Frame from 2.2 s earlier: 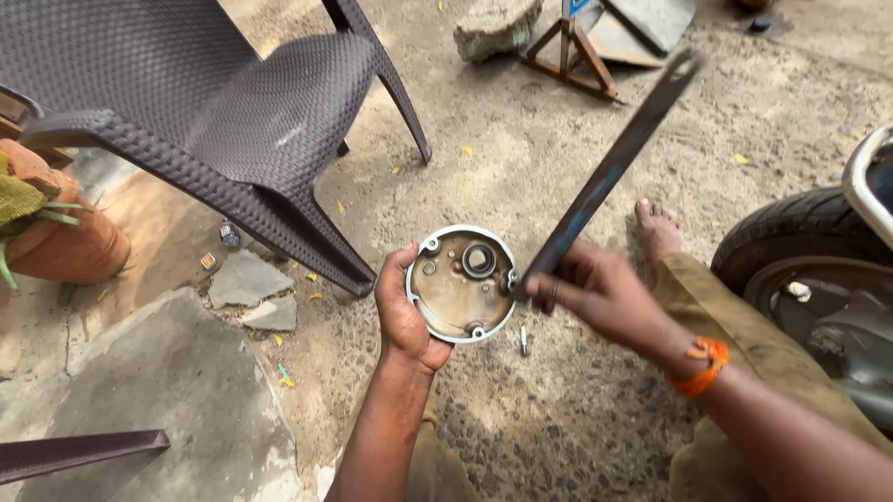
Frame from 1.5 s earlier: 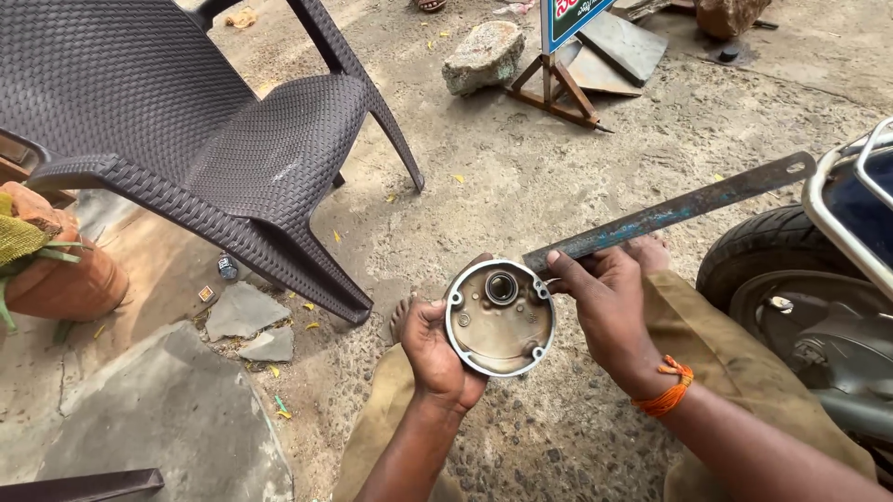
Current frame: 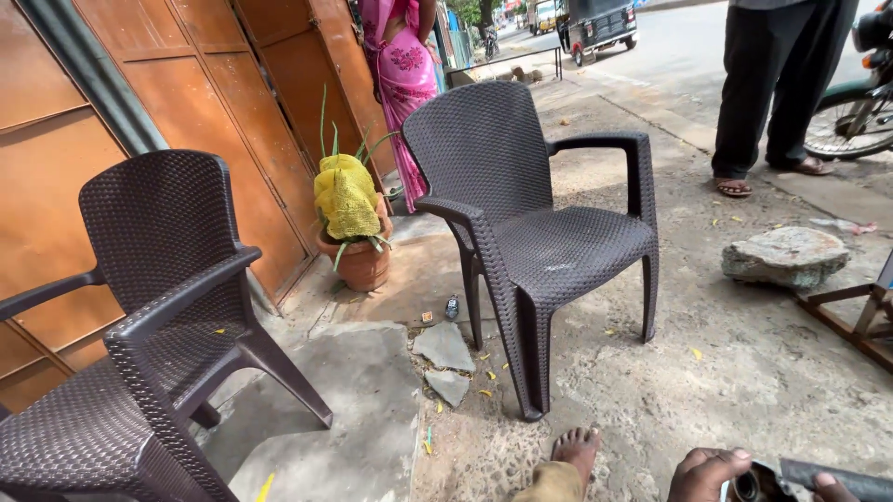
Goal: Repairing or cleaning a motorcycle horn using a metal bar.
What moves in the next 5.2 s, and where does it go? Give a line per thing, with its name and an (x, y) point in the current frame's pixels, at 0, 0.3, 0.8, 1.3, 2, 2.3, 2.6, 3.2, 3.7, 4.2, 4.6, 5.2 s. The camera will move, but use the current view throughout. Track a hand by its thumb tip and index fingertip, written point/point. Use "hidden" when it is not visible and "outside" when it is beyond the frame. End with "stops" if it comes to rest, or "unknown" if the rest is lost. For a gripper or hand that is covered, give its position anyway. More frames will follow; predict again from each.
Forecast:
round metal cover: (762, 487) (714, 485) (712, 436) outside outside (732, 474) (751, 491) outside outside (756, 498) (757, 501) outside
flat metal bar with blue paint: hidden (826, 304) outside outside outside outside outside (890, 457) (875, 464) outside outside outside
left hand: (734, 456)/(735, 462) (693, 436)/(710, 450) (677, 373)/(722, 395) (723, 437)/(752, 453) (707, 412)/(727, 433) (694, 390)/(725, 422) (699, 407)/(731, 440) (698, 426)/(722, 452) (700, 427)/(720, 454) (714, 415)/(738, 448) (716, 414)/(742, 447) (717, 420)/(742, 455)

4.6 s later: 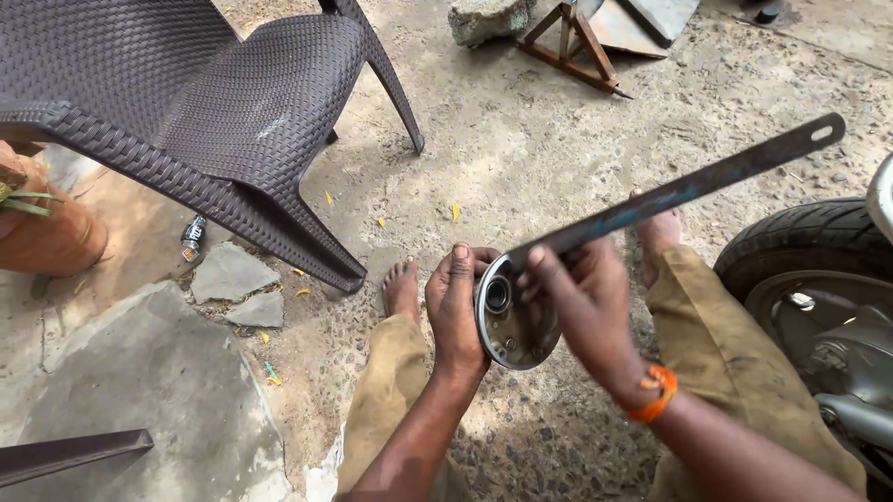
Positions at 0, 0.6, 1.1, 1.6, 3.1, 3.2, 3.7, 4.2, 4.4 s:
round metal cover: (513, 314) (508, 327) (496, 342) (497, 358) (493, 352) (497, 356) (510, 334) (499, 343) (498, 342)
flat metal bar with blue paint: (677, 192) (668, 198) (650, 236) (607, 286) (618, 254) (620, 274) (643, 225) (633, 218) (632, 228)
left hand: (457, 249)/(491, 266) (462, 253)/(495, 272) (469, 254)/(495, 290) (489, 259)/(507, 296) (492, 258)/(506, 305) (490, 258)/(511, 297) (489, 257)/(512, 289) (501, 262)/(523, 296) (499, 265)/(514, 302)
right hand: (531, 262)/(540, 253) (515, 289)/(523, 277) (508, 315)/(517, 300) (487, 340)/(495, 325) (483, 337)/(491, 332) (479, 335)/(488, 325) (519, 277)/(525, 273) (500, 303)/(511, 296) (500, 298)/(511, 292)

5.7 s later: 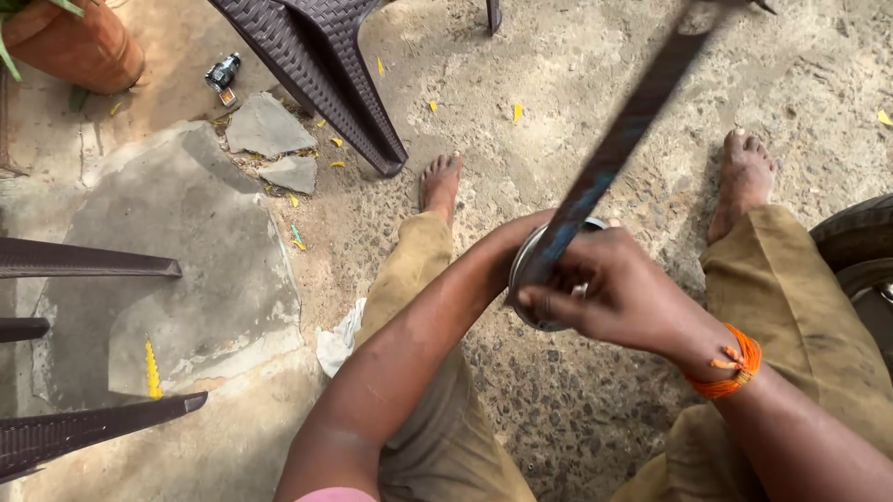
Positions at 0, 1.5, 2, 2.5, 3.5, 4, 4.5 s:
round metal cover: (544, 276) (556, 255) (566, 236) (567, 230) (564, 227) (556, 231) (549, 245)
flat metal bar with blue paint: (619, 142) (770, 103) (804, 118) (822, 67) (783, 68) (777, 81) (760, 104)
left hand: (568, 218)/(587, 230) (592, 198)/(587, 219) (564, 139)/(576, 183) (555, 146)/(574, 180) (576, 155)/(569, 168) (572, 157)/(562, 176) (559, 148)/(568, 188)
right hand: (537, 269)/(532, 255) (592, 186)/(595, 181) (607, 179)/(613, 177) (646, 153)/(644, 156) (619, 200)/(623, 190) (608, 212)/(612, 200) (620, 195)/(612, 180)

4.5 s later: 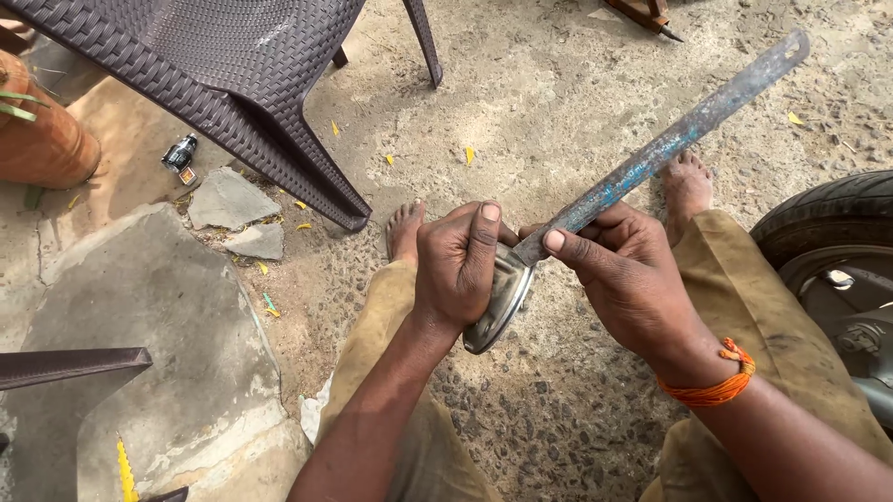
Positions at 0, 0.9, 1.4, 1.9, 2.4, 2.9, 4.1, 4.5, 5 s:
round metal cover: (500, 296) (493, 302) (488, 307) (491, 307) (489, 308) (487, 308) (482, 308) (476, 316) (481, 310)
flat metal bar with blue paint: (661, 149) (668, 161) (664, 172) (658, 170) (672, 169) (675, 169) (653, 189) (646, 200) (653, 191)
left hand: (492, 206)/(511, 238) (498, 208)/(515, 242) (503, 211)/(516, 248) (502, 209)/(516, 245) (505, 210)/(518, 250) (501, 210)/(514, 249) (512, 211)/(513, 252) stops
right hand: (557, 241)/(548, 227) (545, 262)/(536, 250) (538, 276)/(533, 261) (552, 261)/(545, 256) (536, 276)/(533, 261) (538, 275)/(533, 257) (528, 289)/(529, 265) (516, 295)/(518, 267) (526, 287)/(527, 261)

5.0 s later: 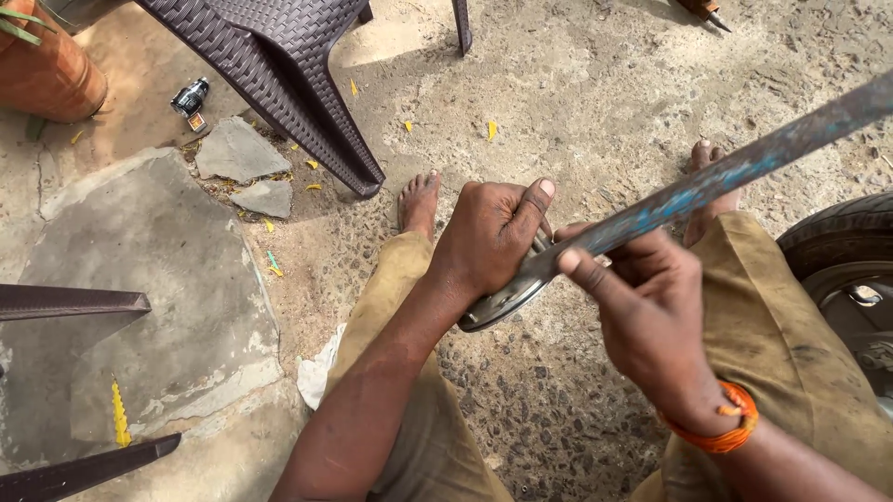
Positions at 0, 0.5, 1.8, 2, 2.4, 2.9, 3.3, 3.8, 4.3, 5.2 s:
round metal cover: (508, 290) (505, 293) (528, 278) (532, 280) (531, 279) (540, 282) (541, 284) (545, 284) (540, 286) (605, 275)
flat metal bar with blue paint: (719, 179) (719, 185) (801, 147) (793, 143) (771, 142) (792, 145) (790, 143) (810, 138) (813, 128) (890, 242)
left hand: (550, 185)/(542, 234) (548, 186)/(542, 234) (542, 187)/(553, 223) (543, 193)/(555, 229) (540, 191)/(552, 226) (544, 195)/(556, 228) (541, 197)/(556, 228) (544, 198)/(556, 232) (537, 202)/(551, 234) (580, 208)/(610, 223)
right hand: (564, 270)/(567, 242) (551, 276)/(551, 251) (589, 251)/(585, 228) (598, 243)/(589, 223) (593, 246)/(588, 226) (607, 240)/(603, 221) (602, 240)/(599, 222) (596, 240)/(595, 221) (593, 242)/(593, 224) (664, 213)/(677, 203)

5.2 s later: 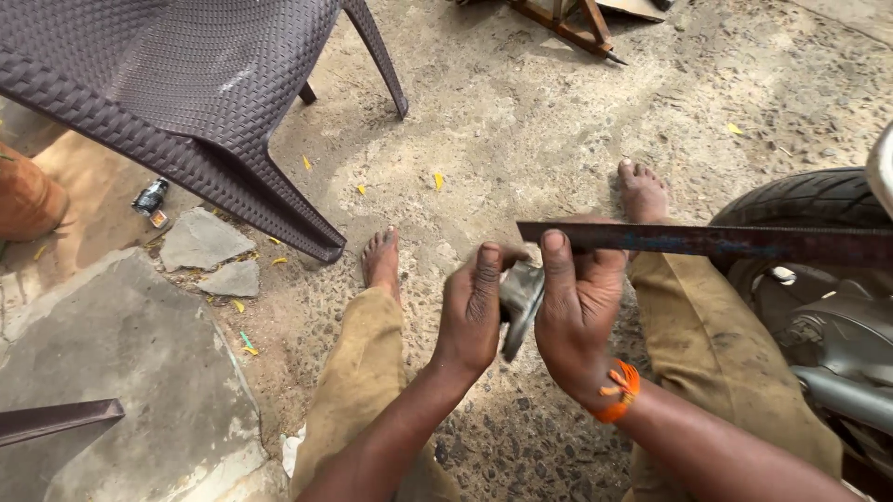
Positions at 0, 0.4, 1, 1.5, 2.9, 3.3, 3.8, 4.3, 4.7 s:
round metal cover: (520, 304) (506, 293) (490, 296) (489, 289) (477, 299) (479, 297) (500, 285) (510, 292) (519, 303)
flat metal bar with blue paint: (714, 241) (682, 194) (586, 220) (628, 183) (626, 197) (628, 207) (647, 166) (722, 223) (719, 121)
left hand: (485, 250)/(519, 258) (477, 253)/(501, 268) (465, 256)/(484, 265) (462, 257)/(481, 267) (458, 257)/(476, 267) (461, 255)/(479, 269) (474, 252)/(495, 256) (459, 233)/(521, 257) (473, 256)/(508, 268)
right hand: (550, 244)/(558, 234) (572, 227)/(559, 223) (535, 249)/(534, 243) (542, 238)/(542, 226) (497, 288)/(496, 268) (498, 287)/(502, 273) (547, 216)/(547, 214) (532, 234)/(541, 220) (566, 202)/(564, 198)

